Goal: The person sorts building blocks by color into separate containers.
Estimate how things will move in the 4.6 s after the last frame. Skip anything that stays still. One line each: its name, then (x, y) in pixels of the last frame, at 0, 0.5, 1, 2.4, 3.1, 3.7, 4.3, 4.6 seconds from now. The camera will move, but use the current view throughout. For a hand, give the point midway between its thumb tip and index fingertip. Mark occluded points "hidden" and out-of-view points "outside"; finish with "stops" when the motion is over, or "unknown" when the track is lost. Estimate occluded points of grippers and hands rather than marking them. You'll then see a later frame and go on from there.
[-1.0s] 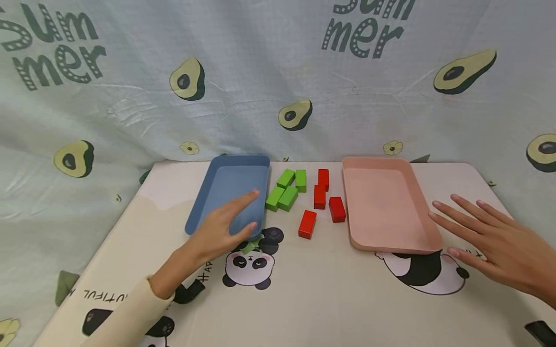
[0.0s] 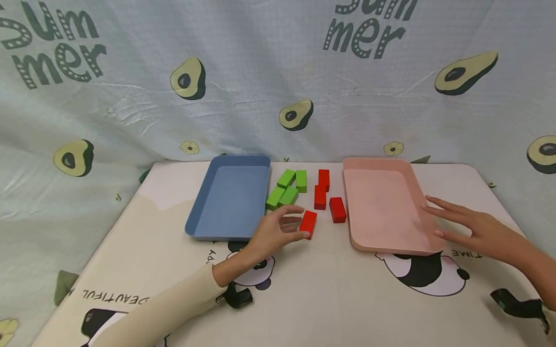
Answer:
red block: (308, 225) (313, 224) (319, 236) (333, 216) (348, 199) (361, 197) (370, 196) (373, 195)
left hand: (302, 222) (310, 225) (314, 234) (326, 215) (343, 198) (355, 195) (364, 194) (368, 193)

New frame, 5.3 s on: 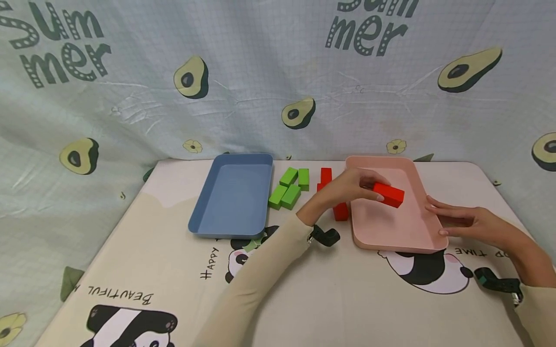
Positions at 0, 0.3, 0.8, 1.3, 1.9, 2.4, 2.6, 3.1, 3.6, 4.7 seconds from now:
red block: (389, 195) (393, 199) (402, 205) (411, 217) (411, 223) stops
left hand: (383, 194) (387, 197) (396, 204) (407, 214) (408, 219) (377, 191) (347, 191) (334, 192) (334, 206) (334, 217)

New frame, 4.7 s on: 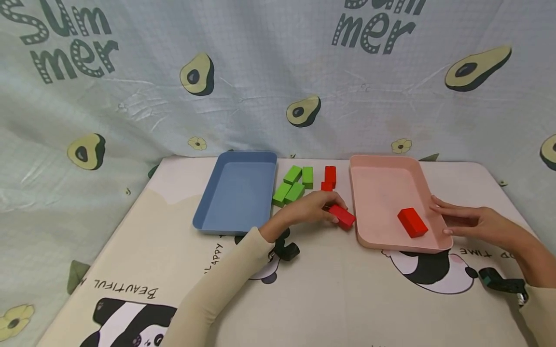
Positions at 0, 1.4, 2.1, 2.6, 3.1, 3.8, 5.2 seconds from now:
red block: (342, 217) (345, 197) (356, 197) (358, 191) (360, 193) (368, 192) (380, 192)
left hand: (338, 216) (344, 198) (355, 198) (354, 189) (355, 189) (364, 191) (376, 191)

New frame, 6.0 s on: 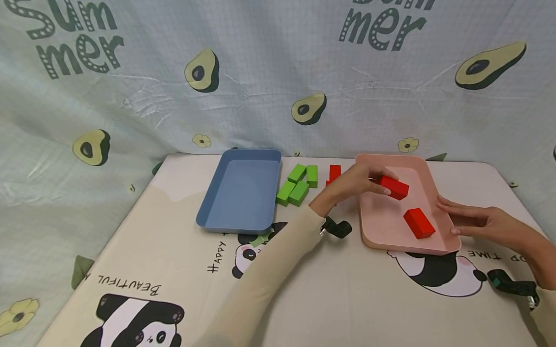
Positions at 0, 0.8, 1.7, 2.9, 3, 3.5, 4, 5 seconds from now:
red block: (394, 188) (409, 183) (414, 186) (416, 191) (414, 193) stops
left hand: (391, 187) (404, 181) (408, 182) (410, 189) (410, 190) (405, 179) (364, 179) (333, 187)

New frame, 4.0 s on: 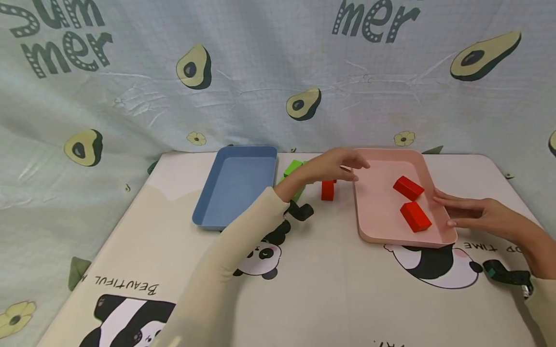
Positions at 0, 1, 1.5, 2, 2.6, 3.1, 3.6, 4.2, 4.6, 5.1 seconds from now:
red block: (328, 190) (328, 190) (330, 195) (330, 201) (331, 205) (327, 200) (324, 197) (330, 197) stops
left hand: (360, 174) (329, 183) (330, 187) (330, 199) (332, 204) (329, 200) (328, 197) (336, 198) (339, 198) (342, 197)

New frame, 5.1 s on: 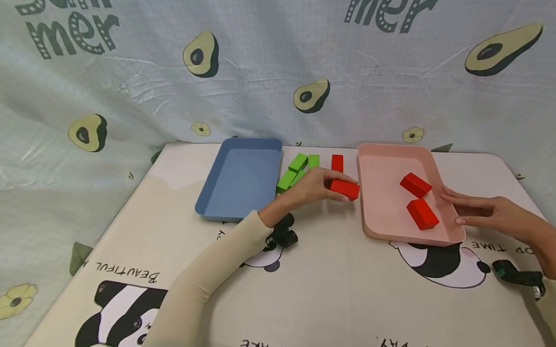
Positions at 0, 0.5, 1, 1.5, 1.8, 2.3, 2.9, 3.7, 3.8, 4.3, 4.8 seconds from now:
red block: (345, 189) (345, 186) (348, 185) (354, 183) (358, 183) (362, 182) (367, 182) (372, 180) (373, 180) (375, 179) (377, 177)
left hand: (348, 192) (348, 189) (352, 188) (358, 185) (362, 184) (366, 184) (372, 185) (377, 183) (377, 183) (379, 181) (382, 180)

